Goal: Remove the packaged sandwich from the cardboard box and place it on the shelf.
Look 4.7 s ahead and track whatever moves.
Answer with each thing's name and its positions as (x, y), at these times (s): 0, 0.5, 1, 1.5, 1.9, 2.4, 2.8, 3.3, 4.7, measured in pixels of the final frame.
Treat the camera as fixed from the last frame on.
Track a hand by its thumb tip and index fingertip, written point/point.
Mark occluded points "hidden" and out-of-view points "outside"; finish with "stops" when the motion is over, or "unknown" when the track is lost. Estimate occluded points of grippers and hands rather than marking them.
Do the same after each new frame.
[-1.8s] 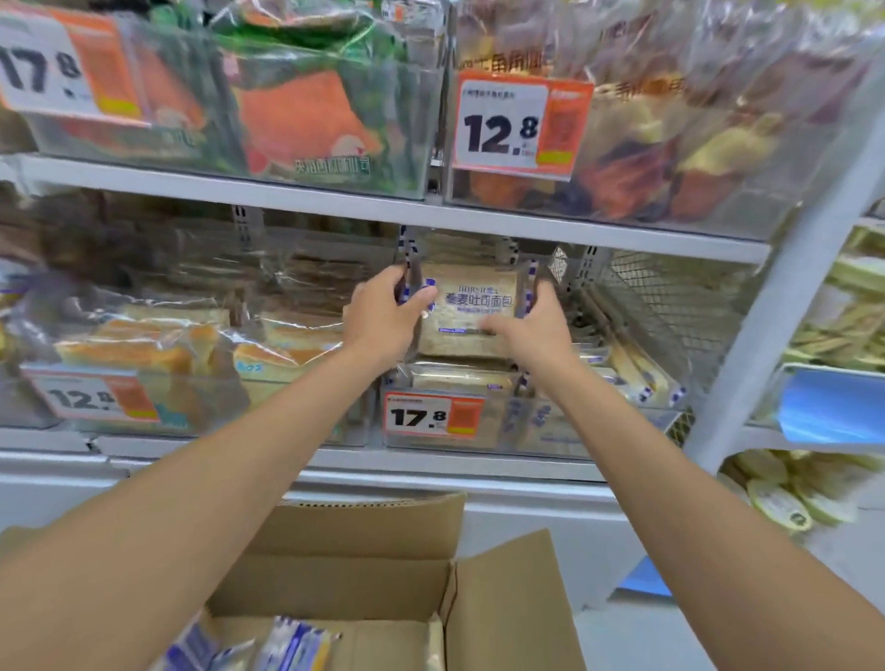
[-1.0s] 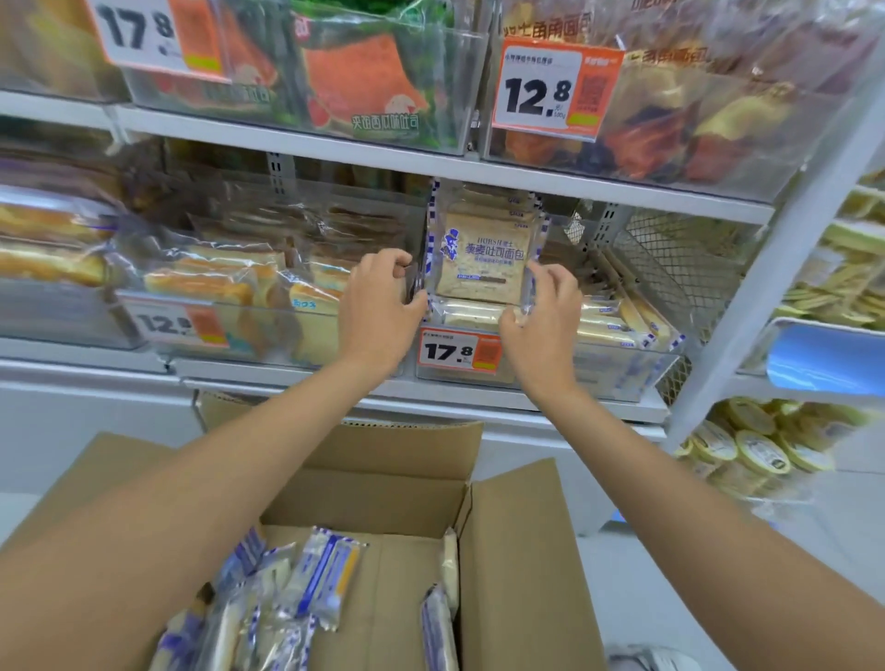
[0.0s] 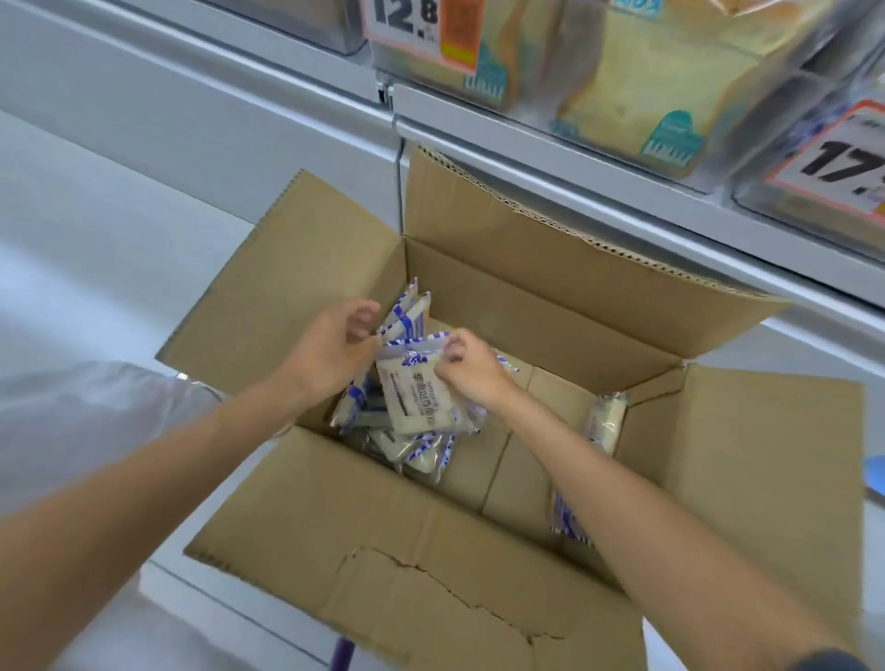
blue-trimmed sandwich packet: (419, 390) (362, 331) (365, 320) (518, 281) (765, 304) outside outside outside outside
blue-trimmed sandwich packet: hidden (383, 400) (445, 383) (708, 317) outside outside outside outside outside
left hand: (383, 339)/(387, 309) (340, 325)/(335, 341) (347, 314)/(353, 307) (522, 242)/(495, 248) (834, 282)/(749, 234) outside outside outside outside
right hand: (439, 368)/(445, 358) (437, 399)/(445, 378) (479, 387)/(474, 363) (750, 330)/(757, 273) (858, 302)/(840, 279) outside outside outside outside

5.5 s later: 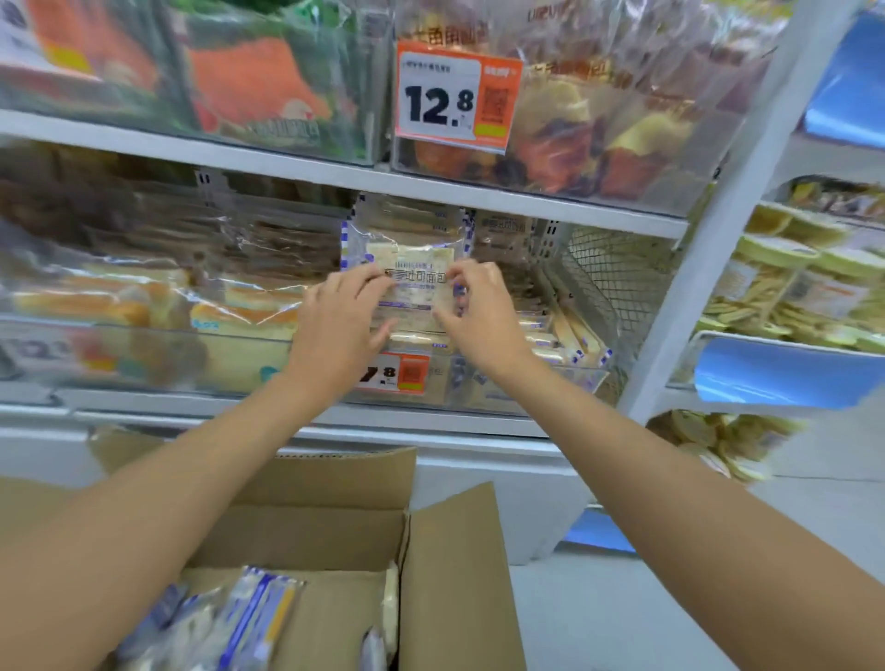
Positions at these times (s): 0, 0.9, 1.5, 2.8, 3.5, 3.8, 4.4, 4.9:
blue-trimmed sandwich packet: hidden outside (64, 623) (402, 406) (514, 244) (499, 239) (498, 240) (500, 247)
left hand: (390, 325)/(391, 287) (28, 651)/(34, 634) (62, 629)/(58, 618) (375, 374)/(367, 373) (423, 297)/(419, 267) stops
right hand: (433, 301)/(444, 275) outside (187, 604)/(177, 608) (406, 411)/(405, 401) (513, 239)/(539, 233) (495, 245)/(523, 229) (497, 262)/(532, 205) (498, 269)/(517, 221)

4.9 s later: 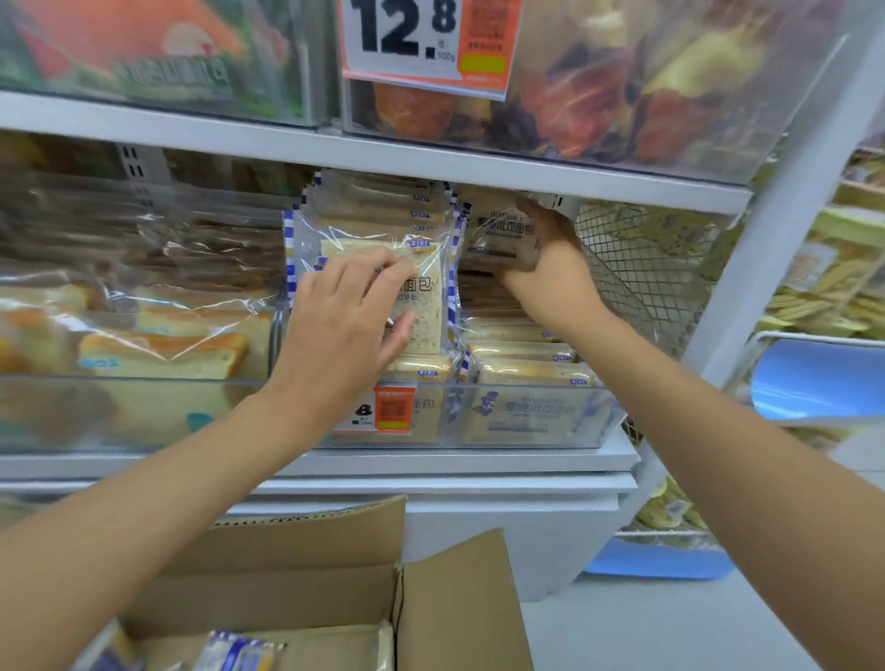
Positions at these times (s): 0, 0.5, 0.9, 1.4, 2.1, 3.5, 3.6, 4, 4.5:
blue-trimmed sandwich packet: outside outside outside outside outside (266, 520) (336, 473) (545, 297) (502, 241)
blue-trimmed sandwich packet: (238, 653) (238, 653) (238, 653) (238, 653) outside (307, 484) (358, 448) (523, 308) (500, 246)
left hand: (405, 312)/(403, 269) (335, 403)/(336, 367) outside outside outside (240, 520)/(180, 458) (335, 495)/(291, 440) (418, 323)/(409, 245) (420, 325)/(412, 250)
right hand: (497, 264)/(518, 201) (414, 358)/(416, 323) outside outside outside (244, 540)/(338, 445) (334, 488)/(354, 453) (533, 295)/(560, 290) (486, 236)/(553, 206)

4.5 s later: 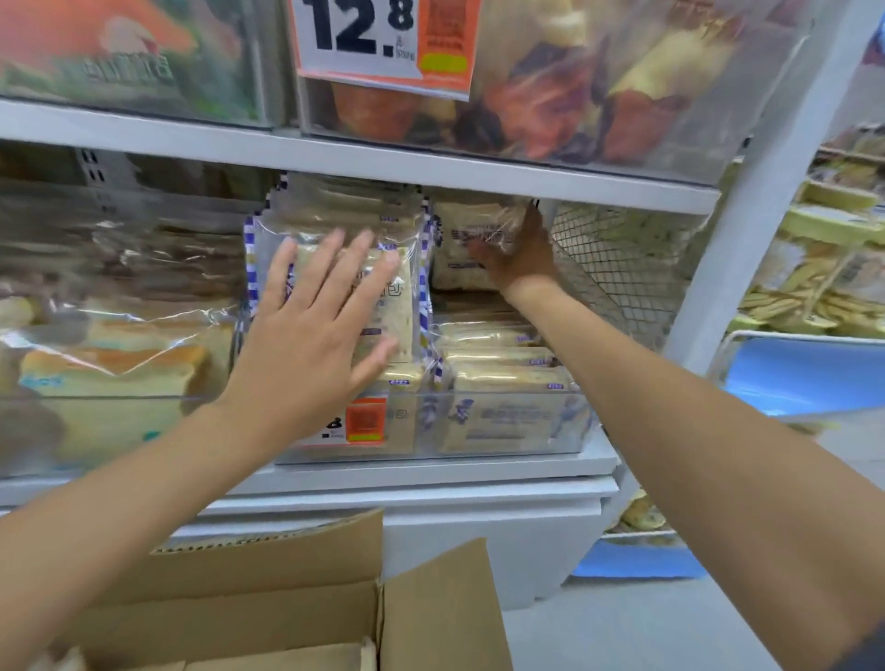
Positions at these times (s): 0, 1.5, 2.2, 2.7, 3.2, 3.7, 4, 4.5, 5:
blue-trimmed sandwich packet: outside outside outside outside outside outside outside (158, 630) (496, 352)
blue-trimmed sandwich packet: outside outside outside outside outside outside outside (203, 659) (507, 374)
left hand: (391, 333)/(382, 255) (125, 628)/(128, 584) outside outside outside outside outside outside/(148, 636) (424, 386)/(382, 347)
right hand: (461, 240)/(528, 208) (278, 571)/(270, 542) outside outside outside outside outside (210, 611)/(310, 544) (521, 379)/(535, 351)

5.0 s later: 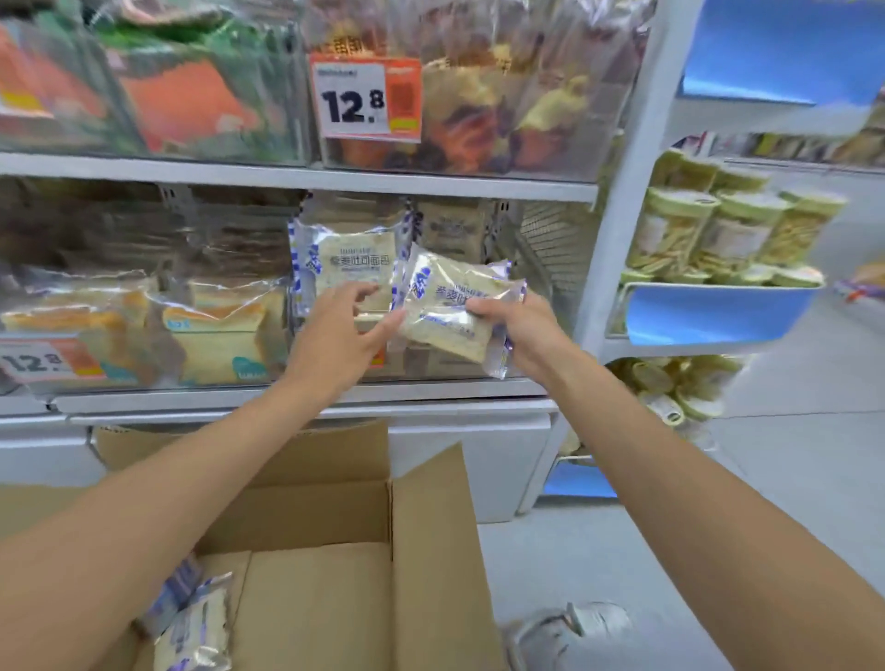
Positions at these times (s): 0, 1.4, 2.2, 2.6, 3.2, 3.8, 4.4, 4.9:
blue-trimmed sandwich packet: (459, 304) (445, 242) hidden hidden hidden hidden hidden hidden
blue-trimmed sandwich packet: (456, 311) (448, 245) hidden hidden hidden hidden hidden (439, 265)
blue-trimmed sandwich packet: (157, 570) (157, 570) (157, 570) (165, 567) (195, 554) (49, 584) (63, 583) (142, 555)
blue-trimmed sandwich packet: (109, 563) (109, 563) (109, 563) (109, 563) (109, 563) (109, 563) (162, 569) (215, 525)
left hand: (402, 316)/(379, 297) (379, 309)/(373, 273) (51, 576)/(51, 558) (37, 599)/(33, 587) (143, 574)/(138, 569) (26, 607)/(26, 581) (38, 608)/(41, 581) (119, 560)/(124, 544)
right hand: (465, 313)/(480, 299) (454, 273)/(477, 213) (218, 578)/(229, 551) (140, 594)/(159, 583) (241, 561)/(237, 556) (189, 657)/(214, 643) (223, 613)/(227, 600) (299, 525)/(282, 515)

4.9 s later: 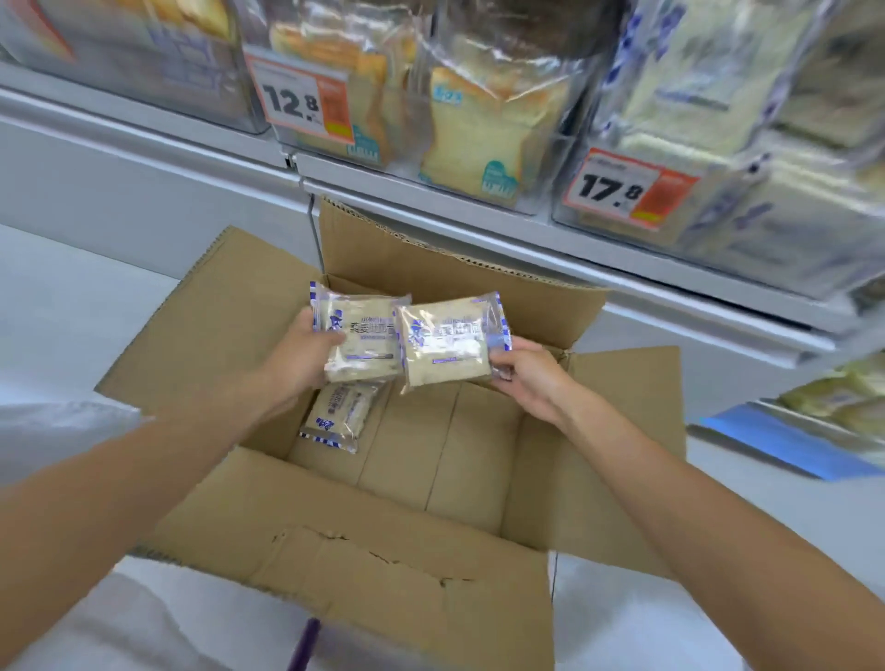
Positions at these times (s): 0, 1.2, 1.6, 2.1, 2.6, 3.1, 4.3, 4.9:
blue-trimmed sandwich packet: (359, 336) outside outside hidden hidden hidden hidden hidden
blue-trimmed sandwich packet: (451, 339) outside (856, 97) (845, 104) (845, 104) (845, 104) (845, 104) hidden
blue-trimmed sandwich packet: (340, 411) (340, 411) (340, 411) (340, 411) (340, 411) (350, 405) (672, 250) outside
left hand: (342, 333)/(344, 321) (810, 106)/outside (783, 118)/(827, 29) (706, 131)/(702, 83) (326, 332)/(314, 314) (308, 376)/(302, 363) (617, 247)/(590, 260) (805, 136)/(862, 40)
right hand: (489, 363)/(474, 347) outside (855, 109)/outside (820, 144)/(876, 79) (425, 364)/(421, 347) (362, 434)/(356, 411) (705, 241)/(779, 179) (872, 139)/outside

